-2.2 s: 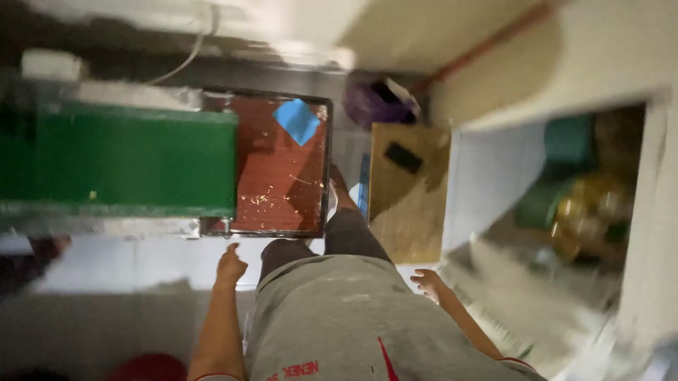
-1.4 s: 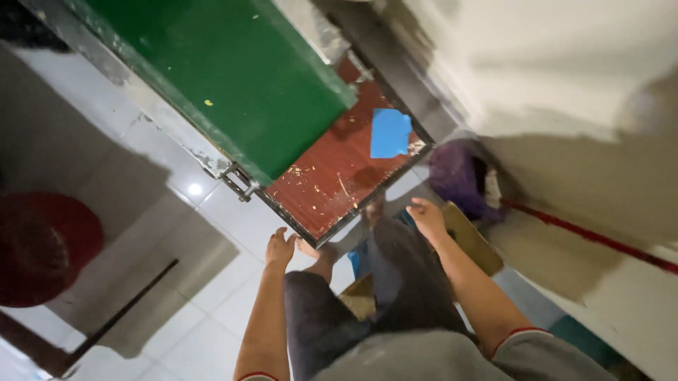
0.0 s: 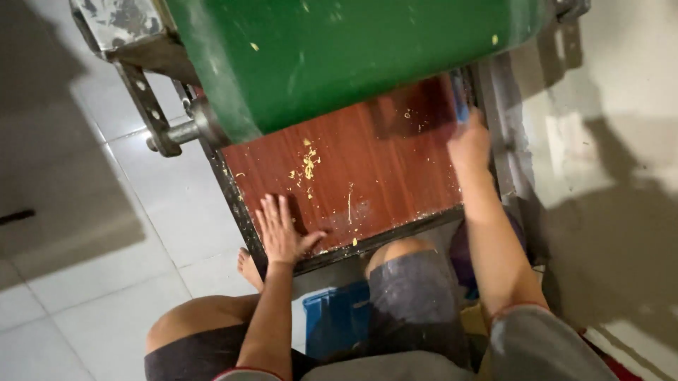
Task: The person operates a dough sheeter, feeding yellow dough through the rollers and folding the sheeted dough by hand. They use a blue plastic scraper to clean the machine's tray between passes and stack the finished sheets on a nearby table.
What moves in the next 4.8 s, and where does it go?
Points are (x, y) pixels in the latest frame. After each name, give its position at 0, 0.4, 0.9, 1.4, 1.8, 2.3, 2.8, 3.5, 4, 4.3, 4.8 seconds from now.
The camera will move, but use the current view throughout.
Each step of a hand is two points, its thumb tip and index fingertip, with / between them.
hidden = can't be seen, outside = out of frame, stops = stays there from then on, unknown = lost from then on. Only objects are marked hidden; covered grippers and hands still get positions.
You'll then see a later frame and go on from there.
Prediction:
blue plastic scraper: (460, 101) (352, 180) (333, 183) (314, 186) (265, 163) (387, 119) (370, 175) (460, 126) (341, 151) (357, 175) (323, 157)
left hand: (327, 236)/(282, 195) (335, 185)/(300, 142) (336, 219)/(279, 194) (330, 220)/(276, 195) (326, 223)/(262, 203) (322, 231)/(269, 202) (333, 226)/(288, 182) (335, 226)/(291, 183) (336, 227)/(290, 183) (322, 227)/(268, 193) (318, 227)/(264, 189)
right hand: (460, 128)/(466, 116) (369, 195)/(353, 182) (308, 135)/(286, 132) (336, 188)/(317, 188) (284, 162)/(265, 165) (420, 141)/(424, 136) (402, 189)/(382, 172) (466, 149)/(471, 140) (357, 165)/(339, 149) (386, 184)/(369, 175) (341, 163)/(321, 157)

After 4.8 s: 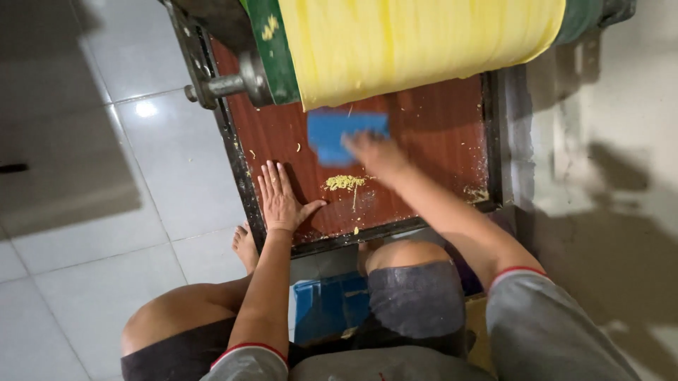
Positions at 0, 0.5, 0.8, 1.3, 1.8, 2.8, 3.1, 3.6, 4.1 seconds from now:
blue plastic scraper: (344, 137) (439, 129) (404, 153) (450, 167) (417, 178) (430, 186) (405, 134) (465, 174) (471, 174)
pile of yellow dough crumbs: (343, 182) (343, 182) (343, 182) (343, 182) (374, 191) (414, 192) (384, 137) (361, 106) (361, 106)
left hand: (327, 208)/(278, 164) (309, 157)/(254, 118) (340, 180)/(329, 140) (348, 242)/(325, 189) (376, 209)/(352, 173) (346, 191)/(341, 172) (314, 186)/(308, 169) (287, 187)/(271, 171) (266, 200)/(252, 183)
right hand: (359, 146)/(339, 138) (449, 156)/(455, 151) (416, 178)/(407, 161) (448, 179)/(456, 171) (418, 190)/(428, 180) (424, 214)/(436, 195) (398, 140)/(412, 136) (465, 189)/(475, 184) (479, 189)/(492, 201)

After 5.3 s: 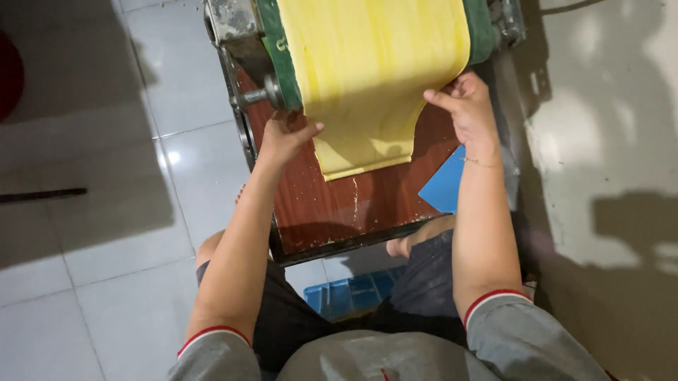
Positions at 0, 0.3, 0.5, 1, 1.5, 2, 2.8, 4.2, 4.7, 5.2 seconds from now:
yellow dough sheet: (371, 83) (371, 83) (371, 86) (370, 93) (371, 102) (369, 106) (365, 112) (371, 106) (372, 108) (373, 112)
left hand: (326, 126)/(298, 106) (322, 117)/(318, 110) (324, 115)/(324, 111) (321, 111)/(321, 103) (322, 114)/(322, 112) (326, 135)/(306, 150) (310, 172)/(300, 143) (321, 112)/(322, 114) (324, 126)/(323, 139) (327, 147)/(316, 159)
right hand: (417, 97)/(434, 74) (436, 88)/(456, 84) (434, 88)/(443, 79) (442, 77)/(452, 80) (441, 81)/(445, 75) (421, 109)/(418, 98) (420, 128)/(424, 135) (443, 82)/(454, 85) (422, 106)/(426, 108) (410, 128)/(417, 132)

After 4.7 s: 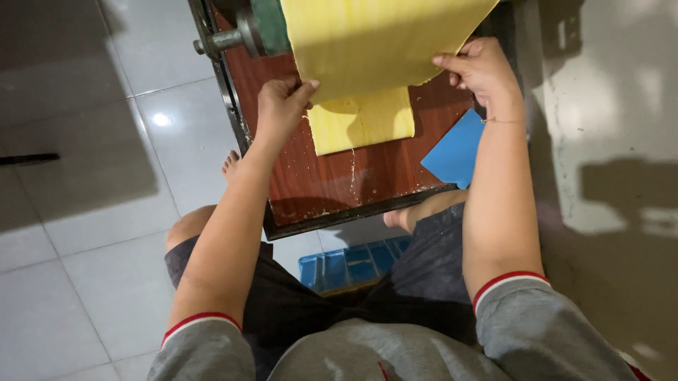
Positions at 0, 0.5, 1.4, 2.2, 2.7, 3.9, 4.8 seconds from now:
yellow dough sheet: (373, 61) (373, 68) (367, 76) (367, 61) (374, 58) (377, 70) (372, 73)
left hand: (316, 82)/(315, 99) (320, 109)/(308, 122) (321, 148)/(314, 144) (325, 83)/(275, 57) (324, 76)/(323, 79) (321, 103)/(309, 115) (326, 140)/(319, 136)
right hand: (432, 59)/(437, 62) (416, 87)/(423, 92) (411, 123)/(422, 130) (442, 57)/(445, 31) (450, 50)/(450, 50) (429, 99)/(436, 105) (417, 126)/(425, 129)

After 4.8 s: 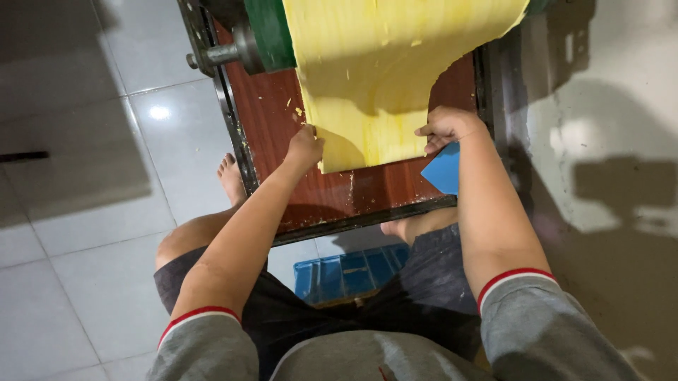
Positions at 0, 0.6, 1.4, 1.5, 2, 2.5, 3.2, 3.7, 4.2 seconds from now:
left hand: (323, 143)/(317, 139) (325, 126)/(284, 96) (328, 96)/(326, 96) (333, 99)/(329, 94) (327, 103)/(303, 123) (325, 134)/(312, 137) (320, 151)/(316, 147) (330, 149)/(295, 115) (331, 80)/(315, 64)
right hand: (417, 132)/(425, 136) (436, 103)/(445, 106) (449, 76)/(453, 69) (449, 86)/(458, 83) (439, 87)/(444, 88) (424, 111)/(441, 113) (421, 125)/(427, 125) (419, 121)/(428, 105) (455, 51)/(466, 39)

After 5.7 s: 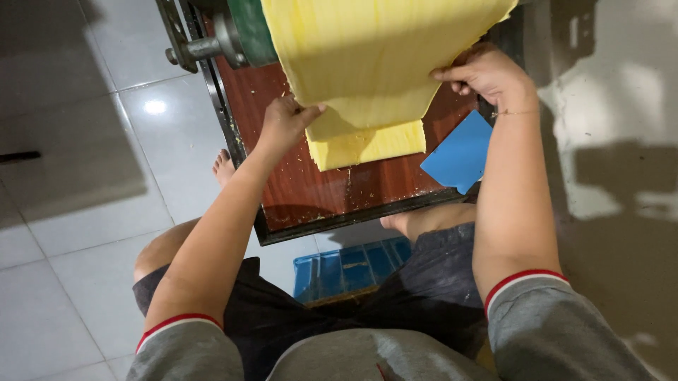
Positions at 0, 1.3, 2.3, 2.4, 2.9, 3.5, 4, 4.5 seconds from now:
left hand: (323, 107)/(302, 122) (325, 164)/(311, 166) (325, 80)/(317, 67) (322, 80)/(319, 71) (319, 81)/(318, 74) (325, 111)/(294, 124) (332, 148)/(307, 147) (333, 168)/(311, 161)
right hand: (433, 78)/(437, 72) (414, 127)/(426, 131) (449, 50)/(466, 40) (442, 57)/(449, 47) (452, 51)/(461, 45) (428, 89)/(429, 77) (414, 118)/(434, 117) (416, 140)/(431, 134)

